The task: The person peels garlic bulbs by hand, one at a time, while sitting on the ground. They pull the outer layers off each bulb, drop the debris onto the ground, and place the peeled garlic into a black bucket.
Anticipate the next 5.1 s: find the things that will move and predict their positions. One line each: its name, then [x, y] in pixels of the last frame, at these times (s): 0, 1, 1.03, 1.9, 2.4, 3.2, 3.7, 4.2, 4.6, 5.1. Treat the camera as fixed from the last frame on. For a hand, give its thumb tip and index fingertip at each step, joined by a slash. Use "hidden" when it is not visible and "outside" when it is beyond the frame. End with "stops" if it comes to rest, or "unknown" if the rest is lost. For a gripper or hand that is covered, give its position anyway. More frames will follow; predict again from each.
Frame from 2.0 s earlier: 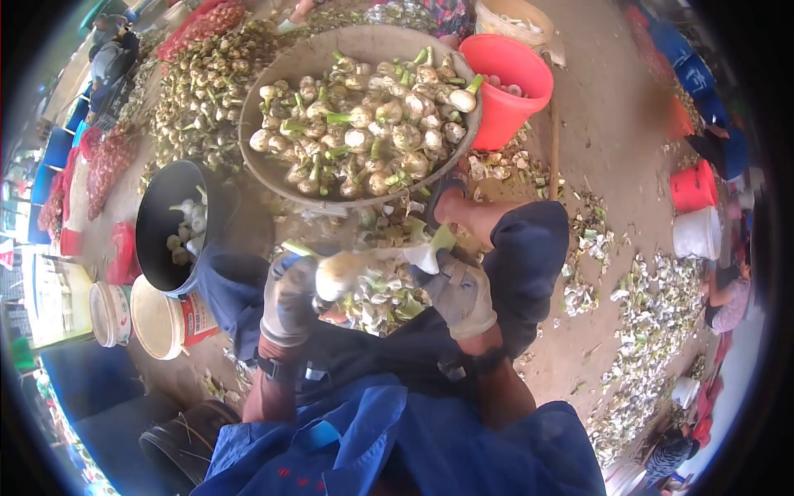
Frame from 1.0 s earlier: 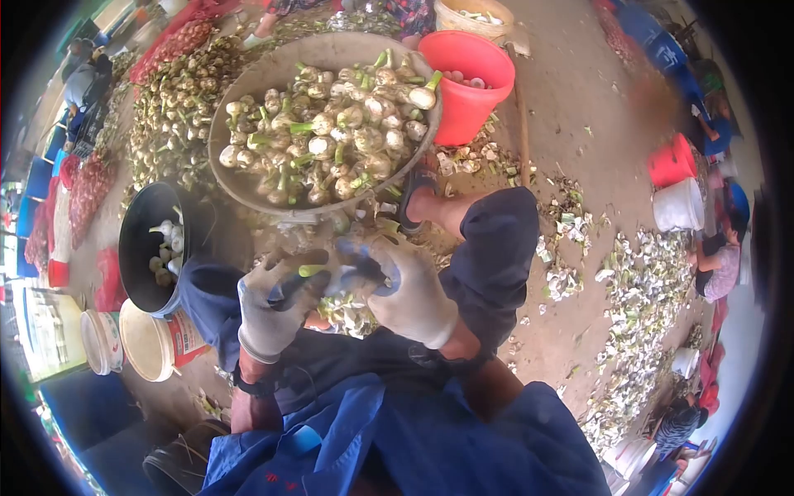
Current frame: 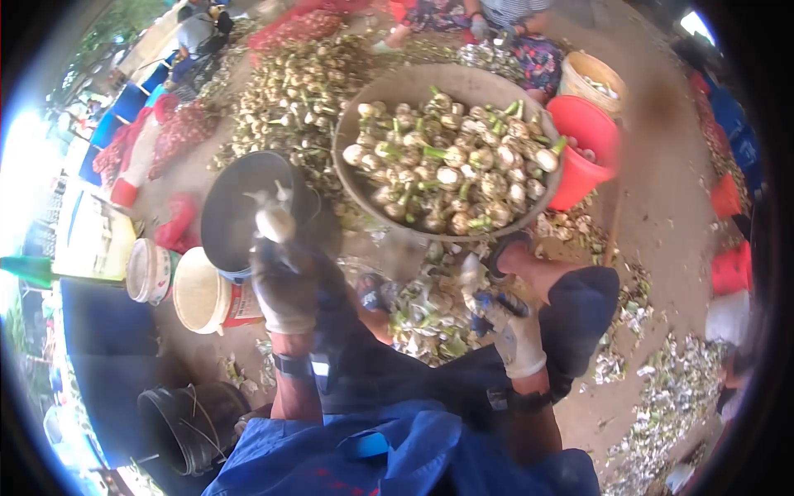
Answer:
garlic bulb with green stem: hidden hidden hidden [459, 290] [453, 298] [441, 304] [446, 325] [363, 257] [349, 260] [398, 291]
small blue-handled knife: [486, 308] [487, 287] [486, 285] [482, 284] [496, 295] hidden hidden hidden [454, 318] [439, 306]
left hand: [266, 246]/[280, 237] [435, 187]/[439, 176] [438, 191]/[442, 179] [455, 312]/[464, 270] [451, 320]/[453, 278] [456, 314]/[462, 292] [451, 296]/[445, 302] [381, 269]/[383, 252] [343, 257]/[353, 248] [403, 299]/[395, 275]
right hand: [486, 301]/[482, 293] [473, 287]/[476, 275] [474, 288]/[476, 274] [473, 283]/[473, 289] [482, 301]/[479, 290] [482, 324]/[483, 303] [493, 341]/[493, 313] [479, 349]/[475, 324] [453, 317]/[458, 305] [424, 310]/[427, 301]

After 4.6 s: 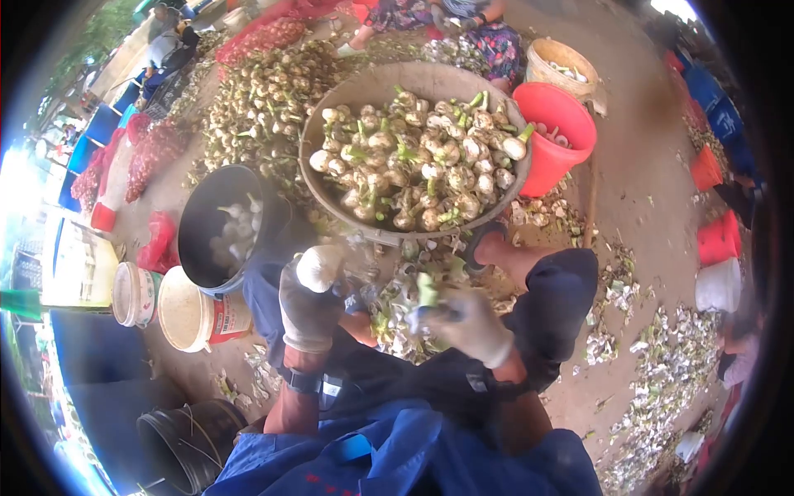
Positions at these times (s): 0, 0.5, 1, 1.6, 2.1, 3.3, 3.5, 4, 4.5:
garlic bulb with green stem: [319, 267] [369, 293] [355, 290] [326, 276] hidden hidden hidden hidden hidden
garlic bulb with green stem: hidden hidden hidden hidden hidden [403, 303] [403, 300] [418, 309] [414, 287]
small blue-handled knife: [428, 315] [411, 304] [429, 295] [422, 306] [422, 297] [422, 293] [438, 295] [466, 297] hidden
left hand: [313, 264]/[322, 254] [375, 301]/[365, 277] [364, 298]/[356, 281] [316, 288]/[309, 277] [260, 200]/[265, 186] [416, 325]/[391, 285] [417, 321]/[397, 283] [409, 309]/[418, 284] [414, 284]/[425, 281]
right hand: [427, 314]/[431, 301] [396, 310]/[398, 300] [429, 296]/[423, 287] [420, 301]/[418, 300] [421, 291]/[416, 292] [414, 290]/[414, 290] [426, 301]/[427, 294] [443, 306]/[438, 289] [454, 301]/[448, 279]

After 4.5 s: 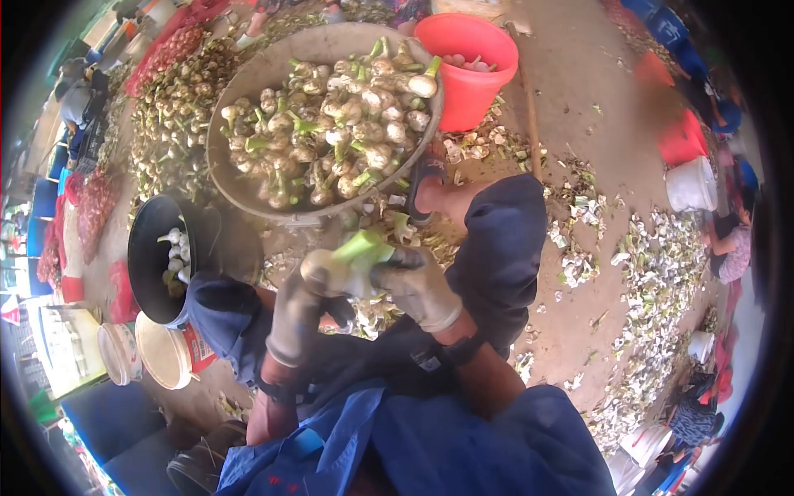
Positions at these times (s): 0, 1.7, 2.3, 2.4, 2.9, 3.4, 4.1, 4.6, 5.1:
garlic bulb with green stem: hidden hidden hidden hidden [324, 289] [340, 280] [350, 280] [344, 299] [337, 279]
small blue-handled knife: hidden [383, 274] [387, 274] [387, 277] [355, 293] [364, 263] [384, 263] [390, 274] hidden
left hand: [316, 271]/[339, 259] [214, 226]/[213, 210] [283, 187]/[274, 180] [268, 188]/[266, 174] [328, 282]/[334, 260] [350, 296]/[336, 257] [354, 301]/[344, 261] [353, 314]/[339, 267] [324, 284]/[344, 259]
right hand: [376, 273]/[365, 250] [374, 273]/[368, 267] [377, 279]/[376, 273] [377, 283]/[375, 277] [334, 294]/[339, 276] [351, 273]/[352, 266] [375, 278]/[366, 265] [374, 295]/[362, 274] [372, 283]/[363, 265]

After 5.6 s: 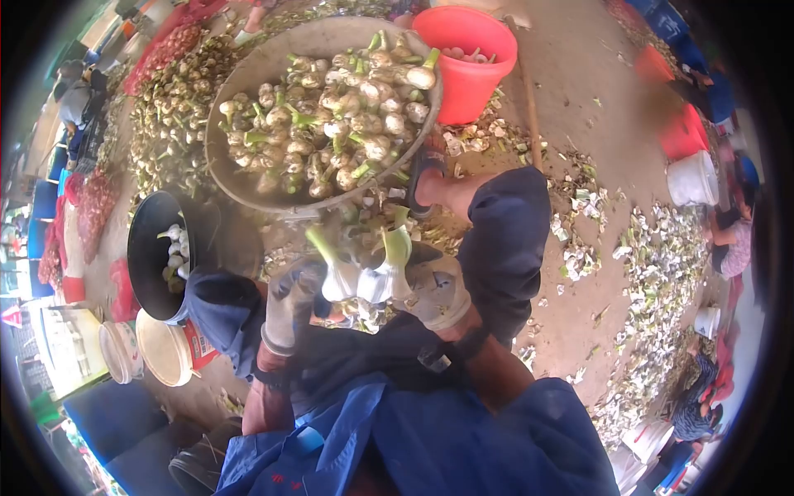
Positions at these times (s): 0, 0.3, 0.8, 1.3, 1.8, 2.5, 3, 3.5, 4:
garlic bulb with green stem: [340, 279] [317, 298] [274, 264] [305, 285] [157, 324] hidden hidden hidden hidden
small blue-handled knife: hidden hidden [365, 281] [349, 262] [355, 282] [355, 273] [377, 264] [366, 267] [390, 264]
left hand: [316, 274]/[332, 267] [302, 267]/[325, 268] [277, 276]/[260, 247] [296, 287]/[306, 273] [151, 337]/[163, 324] [254, 194]/[242, 176] [274, 186]/[262, 173] [313, 261]/[328, 250] [355, 299]/[328, 251]
right hand: [390, 278]/[381, 253] [376, 288]/[366, 260] [385, 274]/[368, 259] [337, 284]/[331, 266] [357, 281]/[351, 274] [347, 279]/[347, 272] [362, 268]/[364, 264] [343, 266]/[337, 249] [370, 274]/[364, 262]

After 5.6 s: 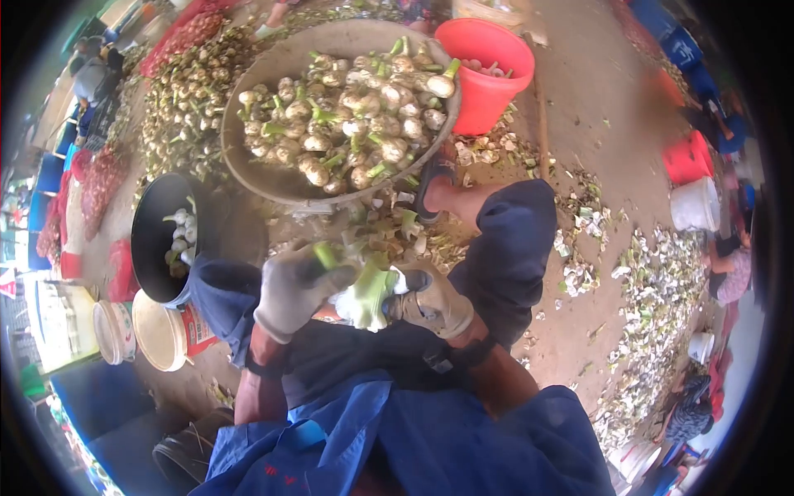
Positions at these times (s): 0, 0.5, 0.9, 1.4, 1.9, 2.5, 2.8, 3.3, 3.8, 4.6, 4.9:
garlic bulb with green stem: [349, 295] [250, 268] [280, 280] [293, 262] [133, 264] hidden hidden hidden hidden hidden hidden
garlic bulb with green stem: hidden hidden hidden hidden hidden [322, 170] [347, 239] [333, 276] [327, 286] [347, 295] [324, 300]
small blue-handled knife: hidden hidden [351, 282] [363, 276] [373, 271] [381, 257] [375, 230] [385, 260] hidden hidden [403, 257]
left hand: [336, 268]/[332, 255] [285, 266]/[265, 248] [267, 264]/[277, 259] [274, 260]/[276, 243] [149, 273]/[152, 255] [326, 185]/[318, 160] [355, 257]/[336, 208] [347, 293]/[336, 257] [306, 272]/[338, 259] [339, 282]/[342, 266] [292, 287]/[316, 270]
right hand: [390, 301]/[377, 284] [413, 340]/[383, 311] [349, 295]/[338, 264] [328, 357]/[314, 340] [362, 271]/[361, 268] [369, 261]/[371, 251] [365, 233]/[362, 228] [367, 266]/[363, 255] [362, 279]/[358, 258] [401, 285]/[379, 262] [405, 258]/[393, 243]

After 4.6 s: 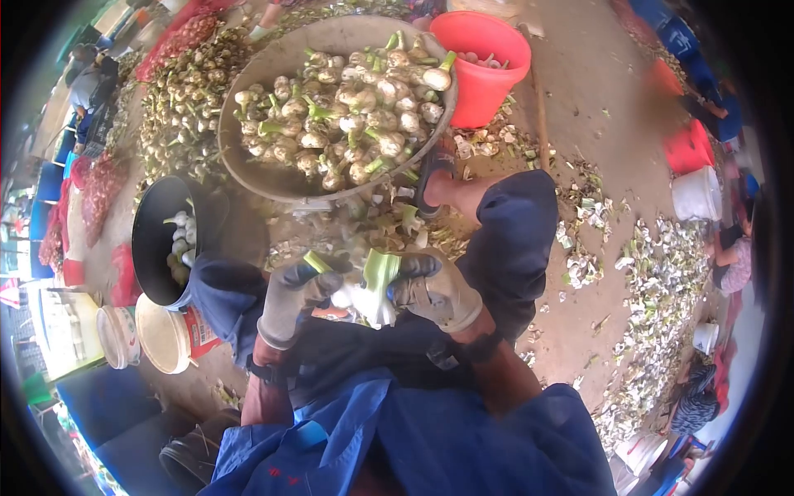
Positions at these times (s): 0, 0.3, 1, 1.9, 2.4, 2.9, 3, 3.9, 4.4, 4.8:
garlic bulb with green stem: [346, 291] [322, 297] [343, 282] [284, 263] [302, 265] [149, 256] [145, 249] hidden hidden hidden
garlic bulb with green stem: hidden hidden hidden hidden hidden hidden hidden [320, 146] [359, 250] [358, 259]
small blue-handled knife: hidden [402, 252] [390, 260] [368, 277] [352, 290] [371, 264] [374, 258] [390, 231] [380, 253] [380, 257]
left hand: [338, 278]/[341, 262] [290, 285]/[314, 267] [327, 288]/[326, 268] [294, 285]/[275, 256] [270, 268]/[285, 260] [160, 274]/[165, 255] [153, 264]/[166, 243] [325, 139]/[318, 140] [370, 284]/[351, 231] [369, 291]/[351, 242]
right hand: [401, 280]/[378, 257] [405, 252]/[392, 238] [369, 277]/[370, 268] [390, 274]/[377, 245] [332, 310]/[331, 297] [368, 263]/[357, 243] [370, 253]/[361, 236] [378, 223]/[377, 226] [365, 257]/[367, 238] [365, 262]/[368, 253]

